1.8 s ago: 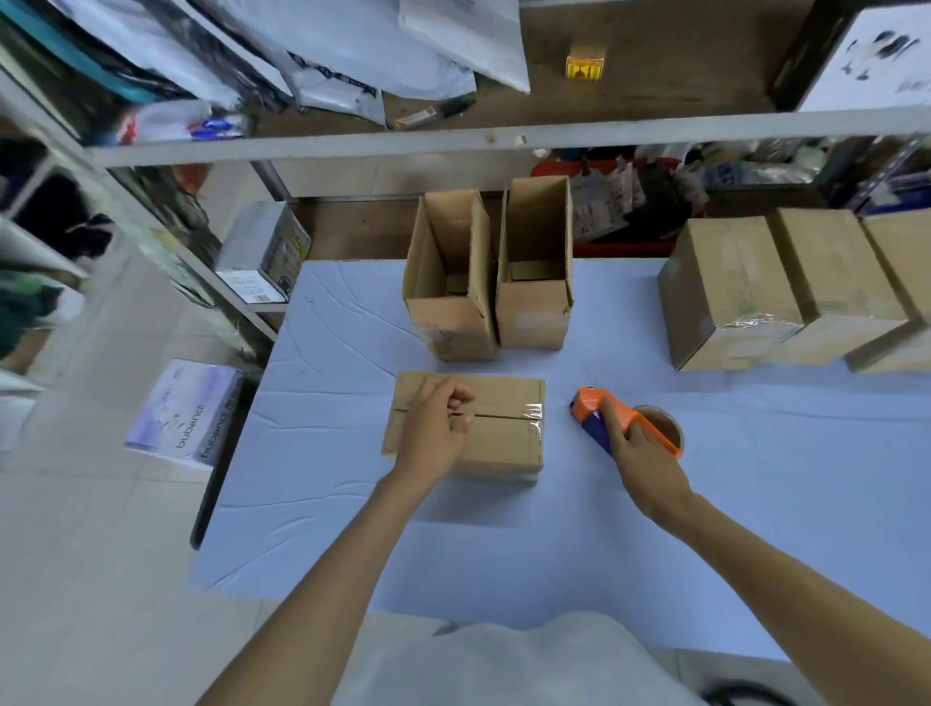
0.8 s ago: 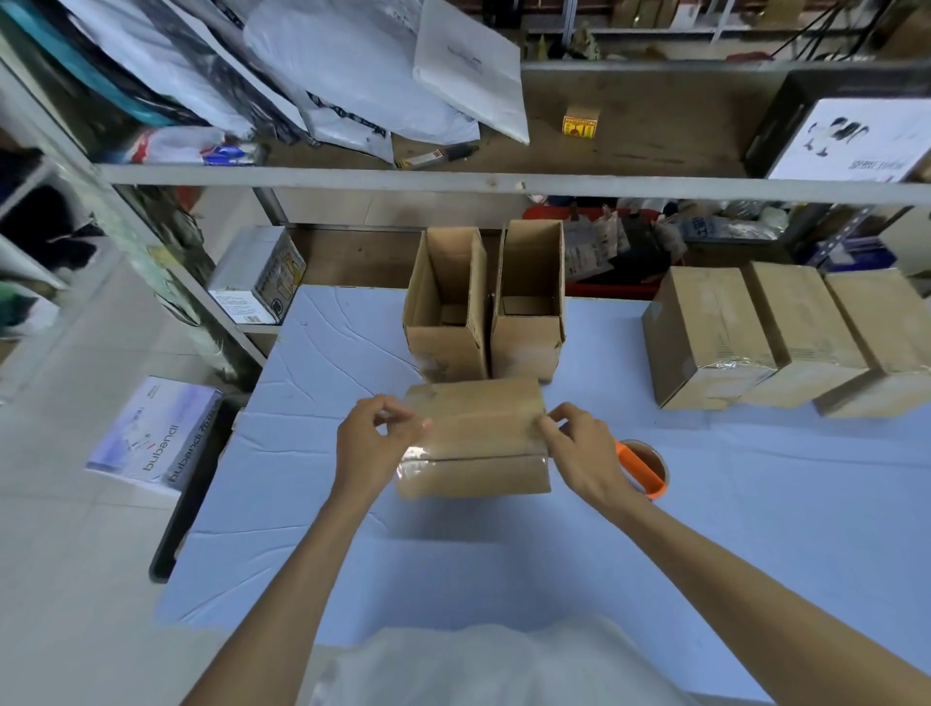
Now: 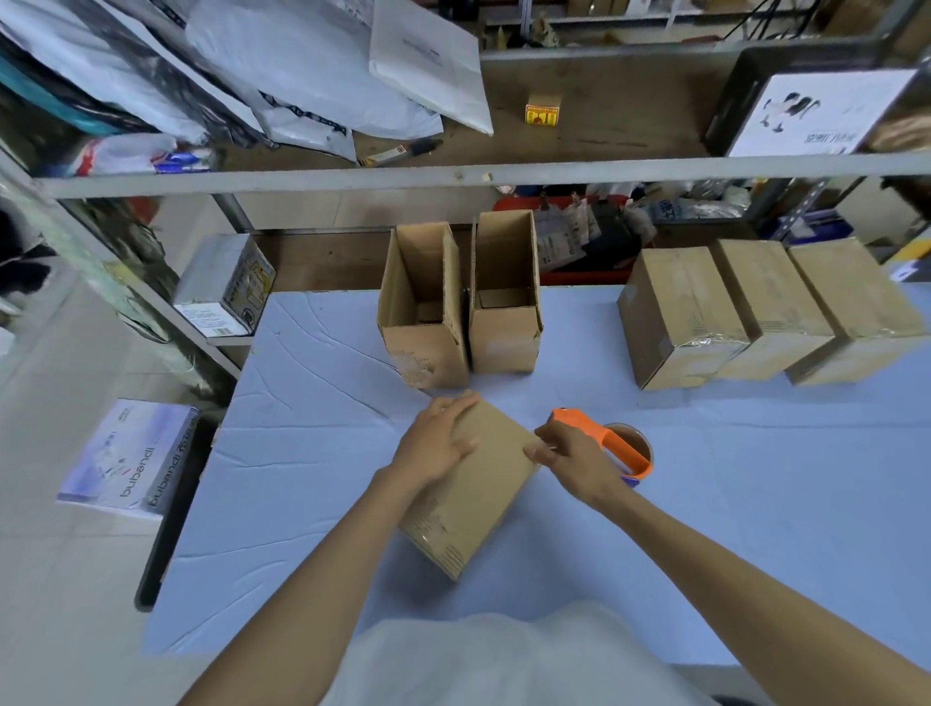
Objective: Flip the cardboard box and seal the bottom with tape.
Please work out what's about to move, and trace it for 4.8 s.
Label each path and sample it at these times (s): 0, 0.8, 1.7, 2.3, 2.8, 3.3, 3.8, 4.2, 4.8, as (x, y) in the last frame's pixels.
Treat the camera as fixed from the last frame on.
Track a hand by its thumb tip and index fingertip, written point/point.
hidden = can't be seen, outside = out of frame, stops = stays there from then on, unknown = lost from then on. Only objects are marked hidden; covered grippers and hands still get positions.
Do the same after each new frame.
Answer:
closed brown cardboard box: (465, 488) (471, 517) stops
orange and blue tape dispenser: (608, 445) (594, 432) (582, 385) (573, 423) (577, 409) (578, 401) (574, 403) (615, 424) (639, 416)
left hand: (476, 437)/(476, 391) (543, 497)/(464, 417) (523, 403)/(541, 375) (519, 400)/(532, 399) (503, 393)/(519, 395) (512, 393)/(518, 395) (491, 411)/(504, 414) (494, 426)/(502, 431) (512, 424)/(501, 421)
right hand: (528, 444)/(531, 442) (585, 473)/(604, 443) (594, 420)/(588, 386) (575, 470)/(580, 394) (583, 449)/(583, 397) (567, 449)/(574, 388) (565, 445)/(566, 394) (614, 468)/(609, 416) (631, 458)/(630, 406)

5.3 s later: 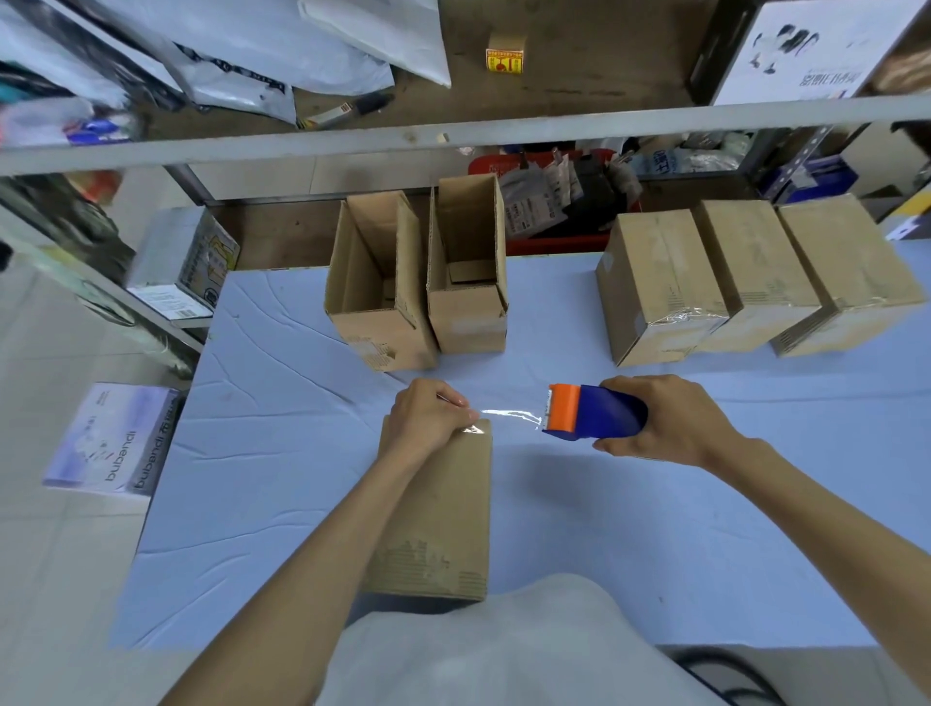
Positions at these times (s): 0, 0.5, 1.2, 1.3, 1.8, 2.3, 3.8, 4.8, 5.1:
closed brown cardboard box: (432, 509) (432, 509) (435, 509) (434, 509) (434, 501) (450, 492) (402, 473) (409, 476) (410, 474)
orange and blue tape dispenser: (595, 412) (593, 416) (592, 415) (591, 415) (587, 416) (548, 405) (515, 427) (563, 473) (526, 448)
left hand: (477, 413)/(467, 411) (471, 415)/(466, 407) (480, 412)/(449, 371) (477, 413)/(435, 367) (505, 445)/(417, 386) (471, 428)/(428, 380) (473, 459)/(449, 385) (480, 460)/(451, 387) (480, 459)/(453, 393)
right hand: (596, 445)/(599, 389) (594, 448)/(596, 392) (593, 449)/(593, 392) (592, 448)/(592, 392) (589, 449)/(590, 393) (549, 436)/(554, 384) (516, 444)/(509, 379) (560, 483)/(554, 420) (522, 456)/(522, 410)

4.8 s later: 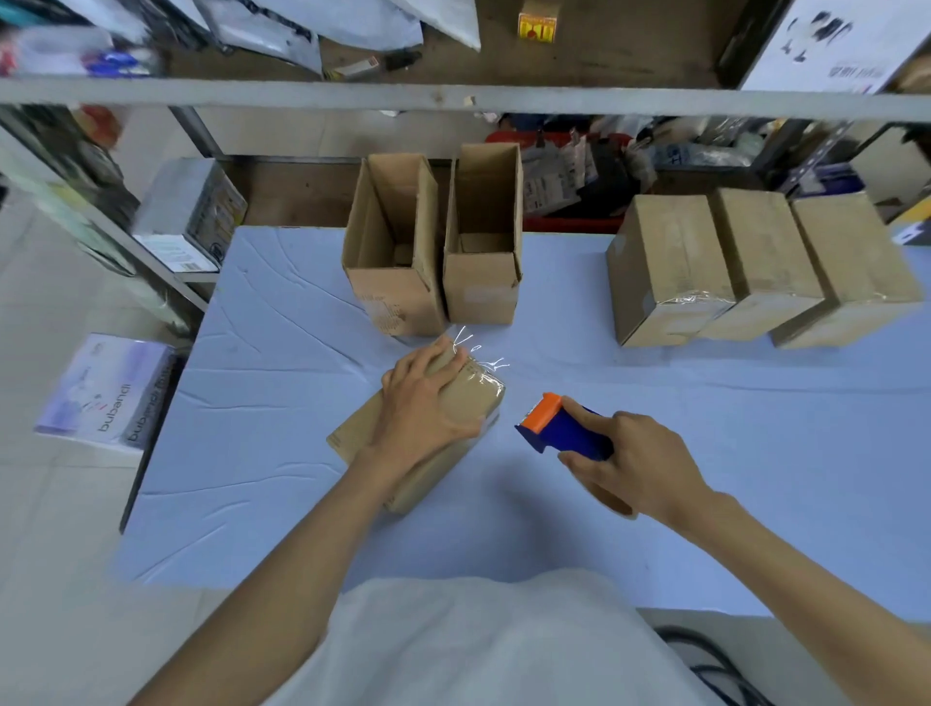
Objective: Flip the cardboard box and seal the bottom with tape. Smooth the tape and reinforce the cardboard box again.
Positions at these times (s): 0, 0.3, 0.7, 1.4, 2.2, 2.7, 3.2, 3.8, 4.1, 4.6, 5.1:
closed brown cardboard box: (416, 432) (415, 430) (418, 435) (421, 423) (450, 389) (446, 388) (446, 389) (444, 394) (442, 400) stops
orange and blue tape dispenser: (569, 434) (531, 410) (535, 417) (557, 412) (533, 435) stops
left hand: (489, 417)/(463, 349) (488, 417)/(464, 355) (487, 426)/(466, 362) (493, 398)/(437, 314) (419, 334)/(405, 315) (428, 338)/(405, 309) (428, 343)/(407, 313) (419, 322)/(416, 329) (414, 330)/(414, 344) (413, 325)/(411, 329) (425, 329)/(415, 321)
right hand: (564, 444)/(562, 385) (528, 418)/(530, 375) (528, 437)/(530, 382) (528, 409)/(558, 367) (502, 347)/(516, 334) (496, 342)/(512, 328) (495, 328)/(514, 333) (484, 337)/(491, 341) (474, 341)/(484, 352) (478, 330)/(488, 345) (445, 338)/(502, 323)

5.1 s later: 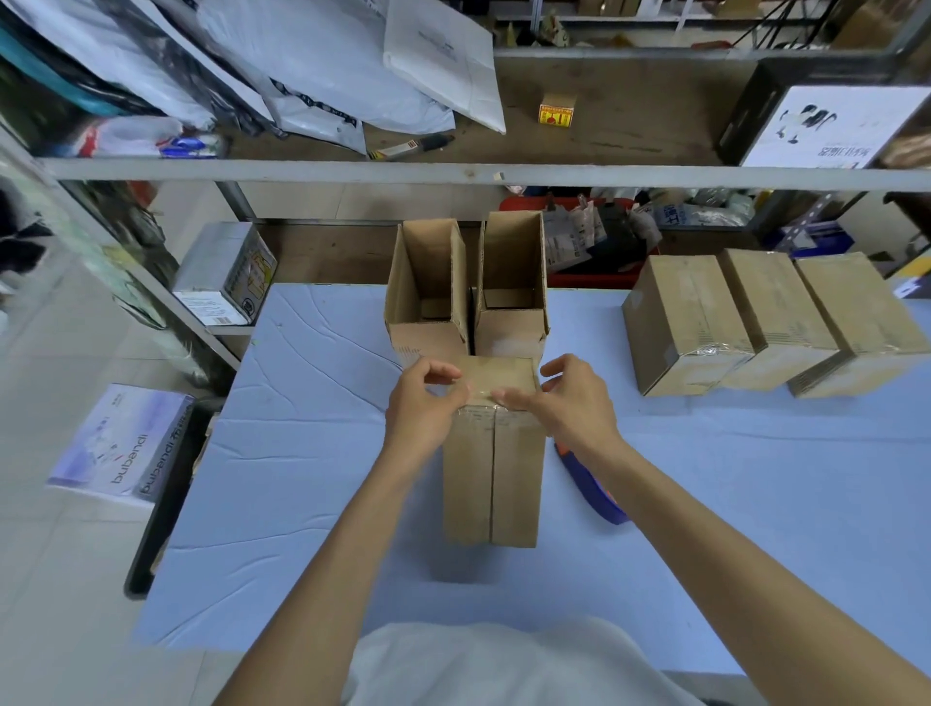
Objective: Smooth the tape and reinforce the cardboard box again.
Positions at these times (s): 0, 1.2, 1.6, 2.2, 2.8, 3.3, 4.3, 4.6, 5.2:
closed brown cardboard box: (493, 453) (532, 457) (506, 476) (489, 463) (478, 453) stops
orange and blue tape dispenser: (595, 486) (595, 486) (595, 486) (595, 486) (608, 447) (638, 391) (670, 476) (733, 505) (821, 580)
left hand: (468, 382)/(459, 373) (513, 418)/(512, 385) (490, 451)/(456, 423) (482, 476)/(443, 428) (455, 459)/(422, 442) (514, 421)/(563, 372) (525, 440)/(531, 434) (536, 471)/(542, 465) (514, 507)/(516, 508)
right hand: (490, 390)/(540, 375) (513, 461)/(583, 355) (534, 435)/(552, 406) (522, 466)/(521, 434) (590, 490)/(615, 469) (615, 432)/(623, 428) (583, 521)/(593, 436) (595, 518)/(604, 459) (624, 557)/(620, 496)

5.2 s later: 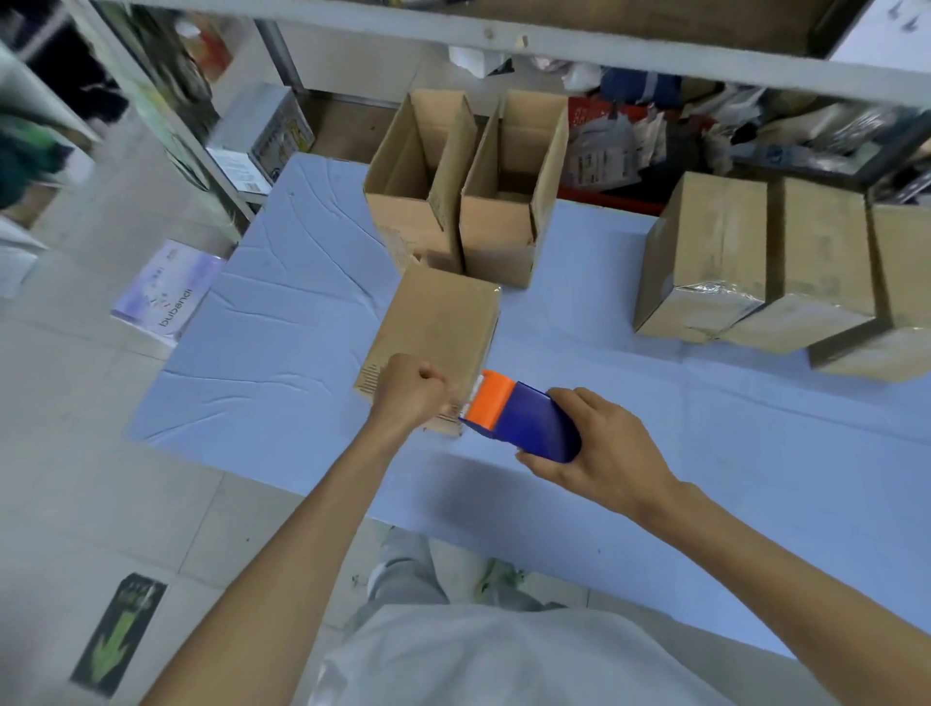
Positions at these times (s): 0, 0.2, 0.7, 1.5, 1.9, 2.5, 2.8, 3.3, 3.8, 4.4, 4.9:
closed brown cardboard box: (431, 344) (431, 344) (432, 350) (432, 349) (432, 350) (431, 350) (438, 350) (460, 348) (482, 357) (451, 352) (452, 353)
orange and blue tape dispenser: (521, 416) (594, 451) (603, 454) (581, 458) (577, 460) (577, 467) (578, 469) (586, 464) (534, 450) (448, 431) (460, 441)
left hand: (435, 391)/(443, 396) (428, 399)/(429, 399) (454, 405)/(422, 368) (451, 409)/(409, 374) (454, 408)/(405, 373) (460, 406)/(400, 364) (405, 363)/(394, 350) (476, 384)/(416, 319) (470, 375)/(445, 334) (433, 386)/(416, 336) (427, 389)/(416, 340)
right hand: (522, 458)/(542, 404) (584, 486)/(599, 435) (595, 489)/(608, 440) (577, 494)/(593, 447) (576, 495)/(592, 448) (573, 489)/(586, 448) (572, 489)/(585, 448) (574, 485)/(579, 424) (549, 458)/(534, 387) (497, 434)/(484, 362) (511, 449)/(504, 369)

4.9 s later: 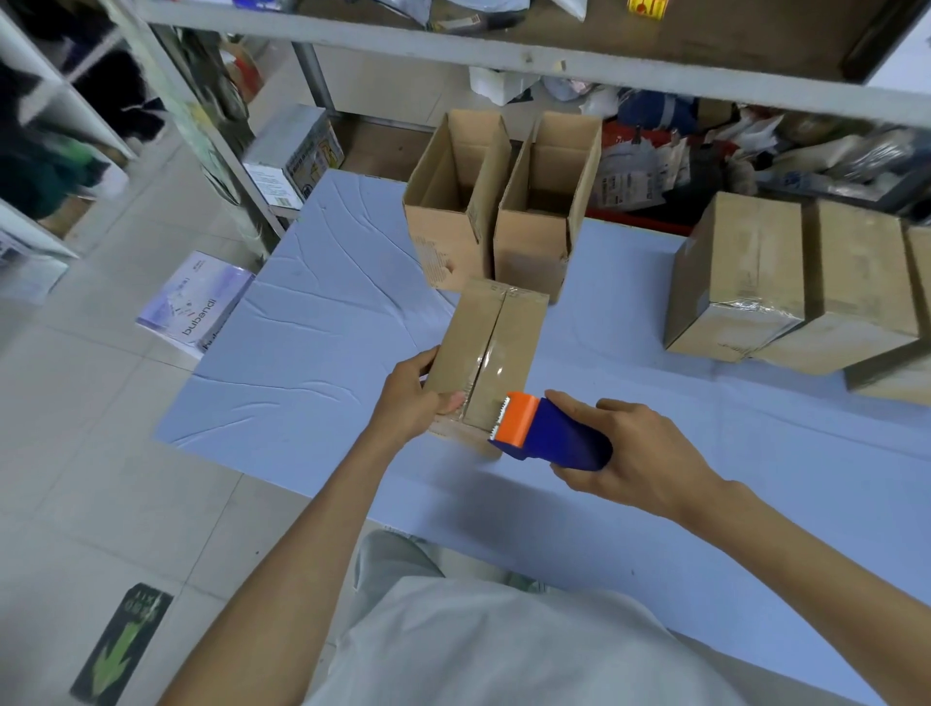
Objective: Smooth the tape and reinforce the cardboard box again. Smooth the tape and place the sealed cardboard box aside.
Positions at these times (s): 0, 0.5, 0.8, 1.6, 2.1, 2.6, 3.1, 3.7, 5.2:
closed brown cardboard box: (484, 364) (483, 364) (482, 365) (483, 367) (480, 361) (476, 357) (472, 341) (477, 340) (483, 349)
orange and blue tape dispenser: (551, 432) (586, 448) (548, 443) (593, 437) (589, 420) (547, 383) stops
left hand: (463, 398)/(451, 349) (459, 397)/(450, 351) (459, 396)/(447, 350) (454, 393)/(449, 352) (457, 391)/(445, 348) (450, 385)/(430, 368) (471, 326)/(473, 342) (458, 291)/(490, 259) (473, 280)/(466, 284)
right hand: (553, 460)/(546, 378) (588, 467)/(575, 392) (560, 462)/(548, 406) (587, 437)/(606, 387) (598, 459)/(597, 393) (514, 427)/(503, 422) (456, 424)/(536, 325) (479, 367)/(531, 250) (529, 301)/(537, 305)

